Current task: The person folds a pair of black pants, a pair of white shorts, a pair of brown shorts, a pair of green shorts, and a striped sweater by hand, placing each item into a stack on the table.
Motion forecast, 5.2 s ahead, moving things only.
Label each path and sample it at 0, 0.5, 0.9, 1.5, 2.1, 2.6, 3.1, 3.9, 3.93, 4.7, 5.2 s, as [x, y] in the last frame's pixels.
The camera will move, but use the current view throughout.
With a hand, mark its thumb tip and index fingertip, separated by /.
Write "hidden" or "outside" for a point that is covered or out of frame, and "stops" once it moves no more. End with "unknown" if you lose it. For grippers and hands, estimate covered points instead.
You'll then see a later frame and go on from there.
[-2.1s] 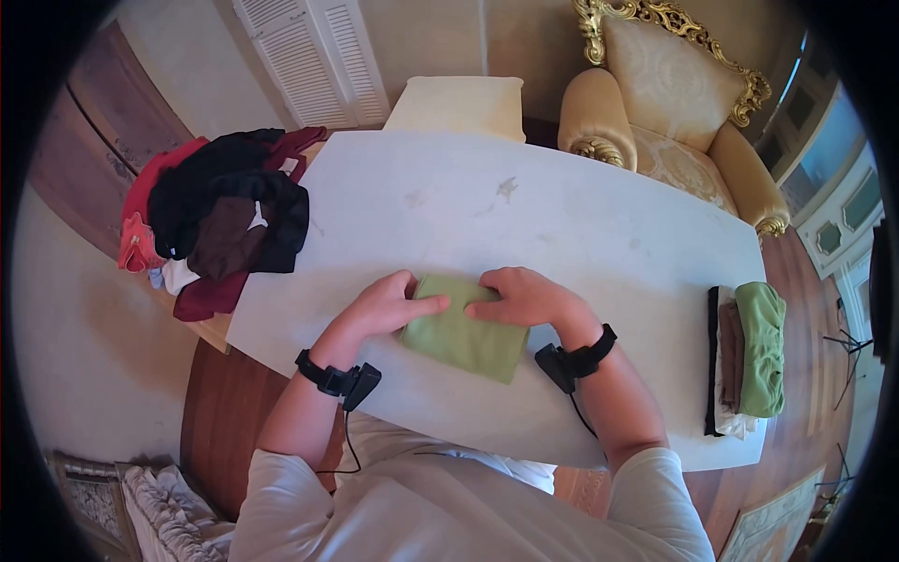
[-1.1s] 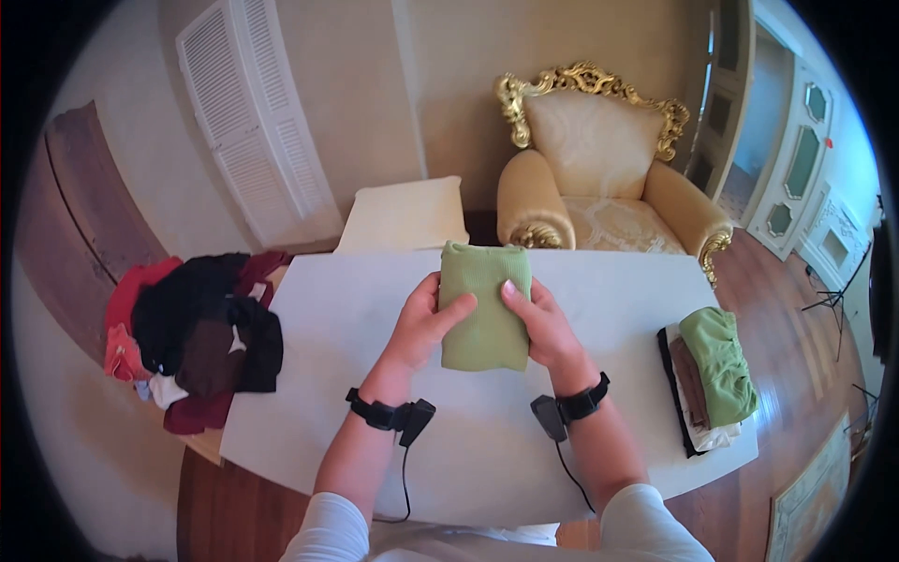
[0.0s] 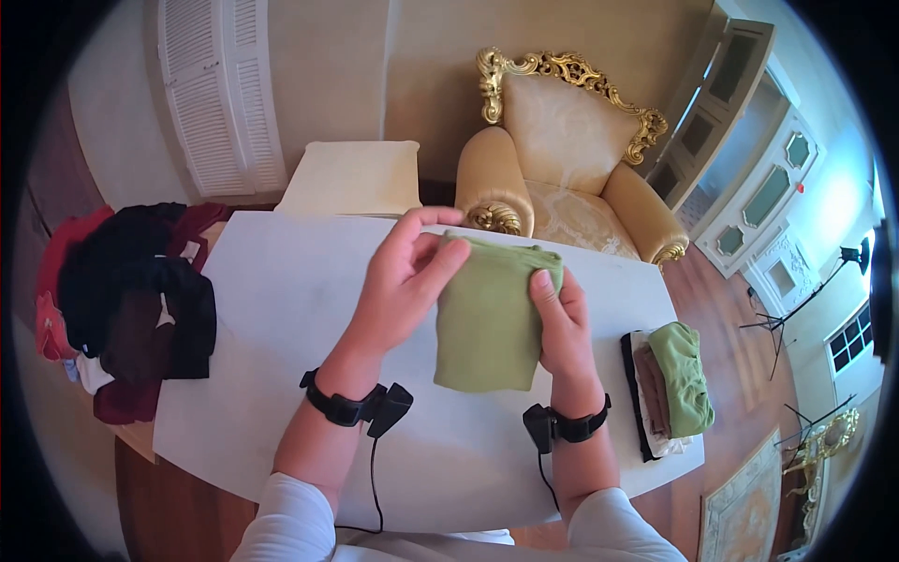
folded green ribbed shorts: [492, 312] [537, 292] [542, 288] [563, 274] [564, 274] [566, 278] [544, 296] [497, 268] [492, 271] [462, 244] [443, 225]
left hand: [468, 255]/[467, 241] [518, 327]/[526, 286] [508, 336]/[514, 288] [503, 326]/[526, 277] [495, 290]/[506, 265] [488, 284]/[500, 273] [527, 352]/[537, 306] [485, 271]/[500, 243] [486, 271]/[501, 243] [458, 239]/[478, 223] [425, 221]/[446, 204]
right hand: [542, 270]/[520, 260] [595, 256]/[573, 246] [610, 252]/[588, 241] [636, 257]/[612, 243] [635, 260]/[610, 238] [640, 264]/[616, 240] [597, 255]/[580, 250] [539, 285]/[518, 262] [536, 286]/[517, 261] [533, 274]/[529, 264] [493, 300]/[504, 281]

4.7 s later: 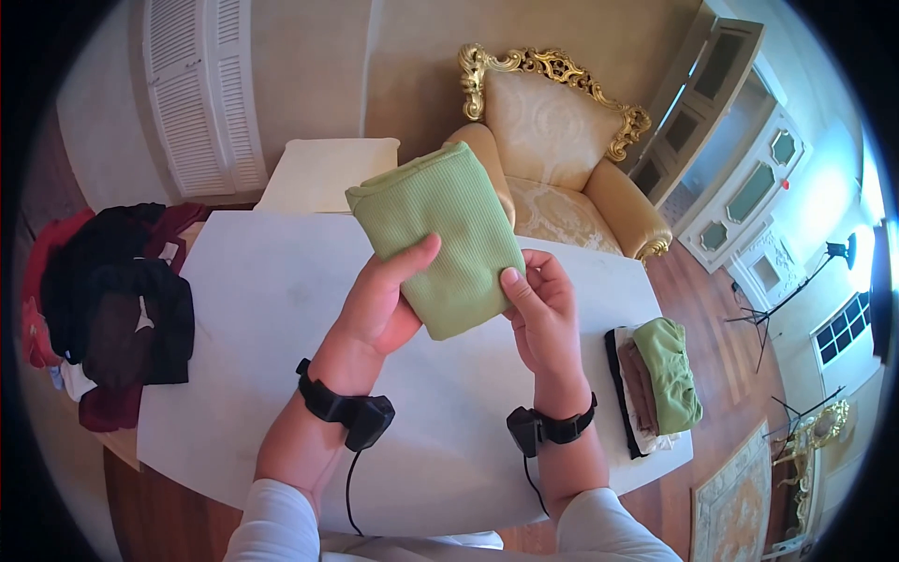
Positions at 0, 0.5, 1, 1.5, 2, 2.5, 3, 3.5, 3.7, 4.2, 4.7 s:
folded green ribbed shorts: [438, 239] [418, 219] [416, 221] [410, 219] [409, 219] [410, 221] [413, 223] [416, 223] [420, 225] [436, 228] [473, 251]
left hand: [432, 233]/[455, 217] [397, 215]/[421, 197] [400, 217]/[428, 199] [401, 220]/[417, 197] [403, 222]/[420, 199] [408, 225]/[421, 201] [399, 223]/[422, 209] [379, 214]/[425, 197] [377, 214]/[425, 197] [401, 224]/[441, 207] [425, 241]/[416, 212]
right hand: [512, 269]/[509, 259] [472, 297]/[483, 277] [469, 293]/[463, 268] [450, 295]/[445, 274] [450, 295]/[443, 271] [456, 289]/[442, 273] [457, 288]/[439, 295] [462, 278]/[439, 267] [470, 275]/[447, 262] [505, 266]/[482, 241] [529, 264]/[524, 235]

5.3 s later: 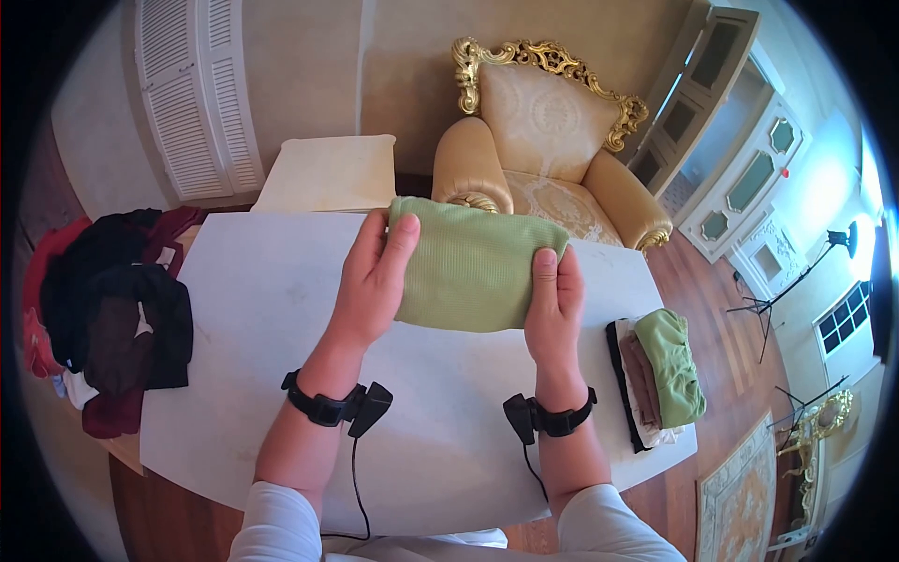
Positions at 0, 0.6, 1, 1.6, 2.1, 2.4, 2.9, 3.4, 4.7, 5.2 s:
folded green ribbed shorts: [473, 264] [472, 281] [451, 295] [452, 288] [459, 283] [460, 342] [467, 315] [571, 338] [675, 360] [678, 356]
left hand: [418, 221]/[419, 219] [412, 224]/[410, 232] [411, 246]/[402, 253] [419, 249]/[405, 240] [431, 264]/[419, 237] [441, 307]/[444, 286] [426, 250]/[425, 247] [438, 249]/[446, 250] [452, 265]/[461, 265] [452, 267]/[461, 265]
right hand: [548, 249]/[525, 243] [550, 251]/[529, 260] [501, 260]/[496, 284] [511, 256]/[503, 276] [511, 257]/[501, 270] [508, 314]/[477, 308] [489, 298]/[469, 293] [603, 323]/[587, 322] [664, 351]/[691, 316] [683, 368]/[678, 321]

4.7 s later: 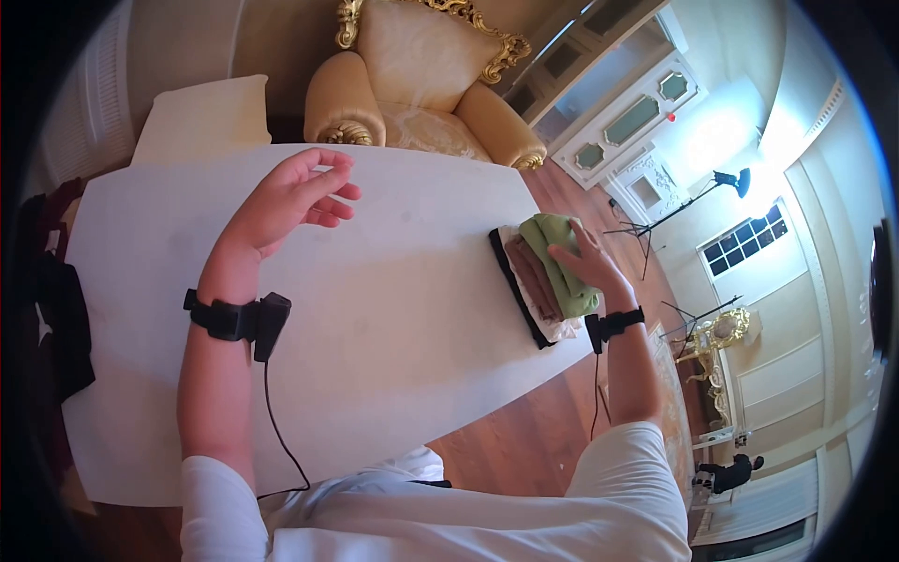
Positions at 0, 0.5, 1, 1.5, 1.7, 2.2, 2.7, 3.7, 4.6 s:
folded green ribbed shorts: [565, 260] [566, 257] [554, 263] [553, 261] [546, 259] [553, 264] [556, 257] [566, 265] [566, 265]
left hand: [345, 164]/[351, 168] [346, 166]/[352, 169] [348, 165]/[355, 169] [348, 165]/[356, 167] [350, 165]/[357, 167] [354, 162]/[364, 164] [356, 162]/[367, 162] [353, 160]/[366, 155] [332, 171]/[337, 168]
right hand: [554, 251]/[576, 220] [574, 267]/[563, 226] [560, 277]/[555, 234] [541, 271]/[554, 235] [523, 285]/[550, 237] [532, 270]/[555, 235] [552, 225]/[568, 220] [531, 227]/[552, 211] [310, 221]/[305, 213]

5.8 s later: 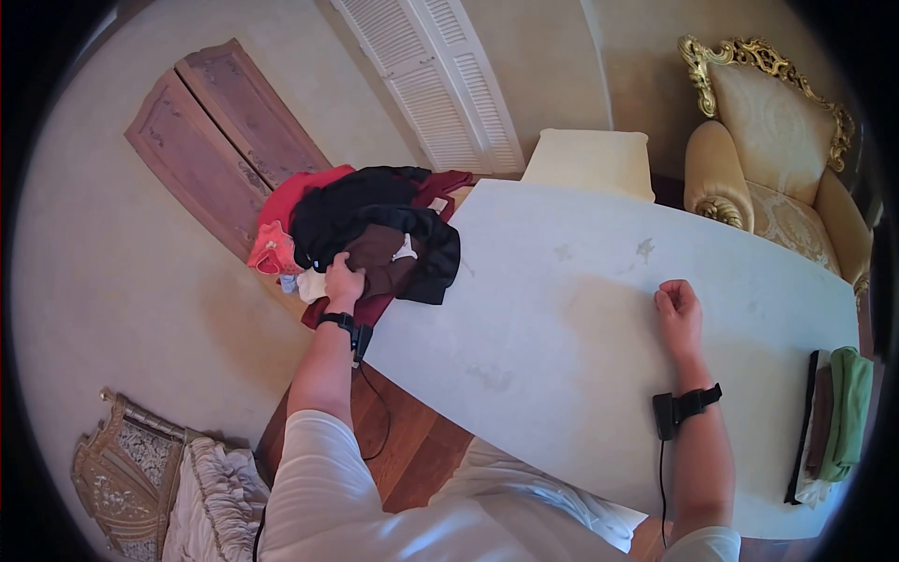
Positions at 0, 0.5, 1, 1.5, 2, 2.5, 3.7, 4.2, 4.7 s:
beige striped sweater: hidden hidden hidden hidden [320, 234] [330, 227] [446, 150] [632, 302] [630, 303]
black garment: [351, 204] [351, 204] [351, 204] [338, 214] [375, 226] [372, 212] [372, 212] [408, 192] [368, 193]
left hand: [361, 269]/[344, 252] [370, 252]/[363, 251] [376, 280]/[371, 274] [334, 245]/[299, 249] [395, 276]/[398, 257] [332, 249]/[312, 243] [390, 113]/[404, 101] [470, 244]/[454, 206] [318, 186]/[309, 180]

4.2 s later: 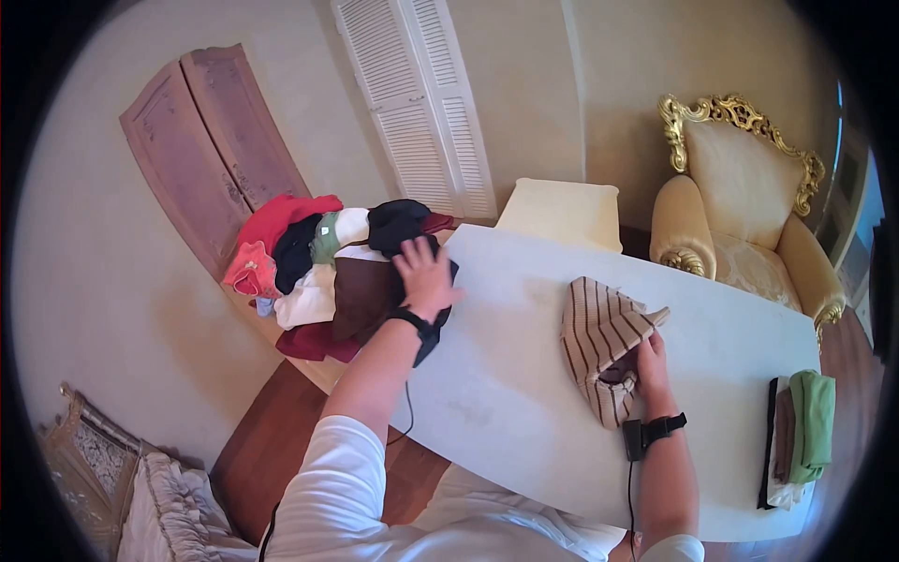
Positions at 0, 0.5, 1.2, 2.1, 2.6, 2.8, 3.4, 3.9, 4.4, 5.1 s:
beige striped sweater: [604, 344] [603, 345] [605, 343] [615, 340] [604, 339] [550, 312] [552, 345] [605, 356] [596, 367] [582, 352]
black garment: [405, 232] [360, 227] [374, 273] [383, 281] stops
left hand: [455, 286]/[443, 249] [314, 213]/[305, 205] [402, 286]/[382, 264] [589, 311]/[573, 297] [542, 274]/[549, 286] [488, 251]/[512, 267] [544, 295]/[545, 282] [550, 318]/[557, 314] [576, 319]/[558, 277] [543, 302]/[531, 268]
right hand: [637, 328]/[629, 322] [637, 327]/[627, 325] [637, 327]/[626, 326] [669, 314]/[635, 309] [678, 303]/[638, 302] [661, 295]/[612, 259] [598, 371]/[612, 331] [658, 328]/[664, 310] [600, 363]/[613, 321] [643, 347]/[653, 327]

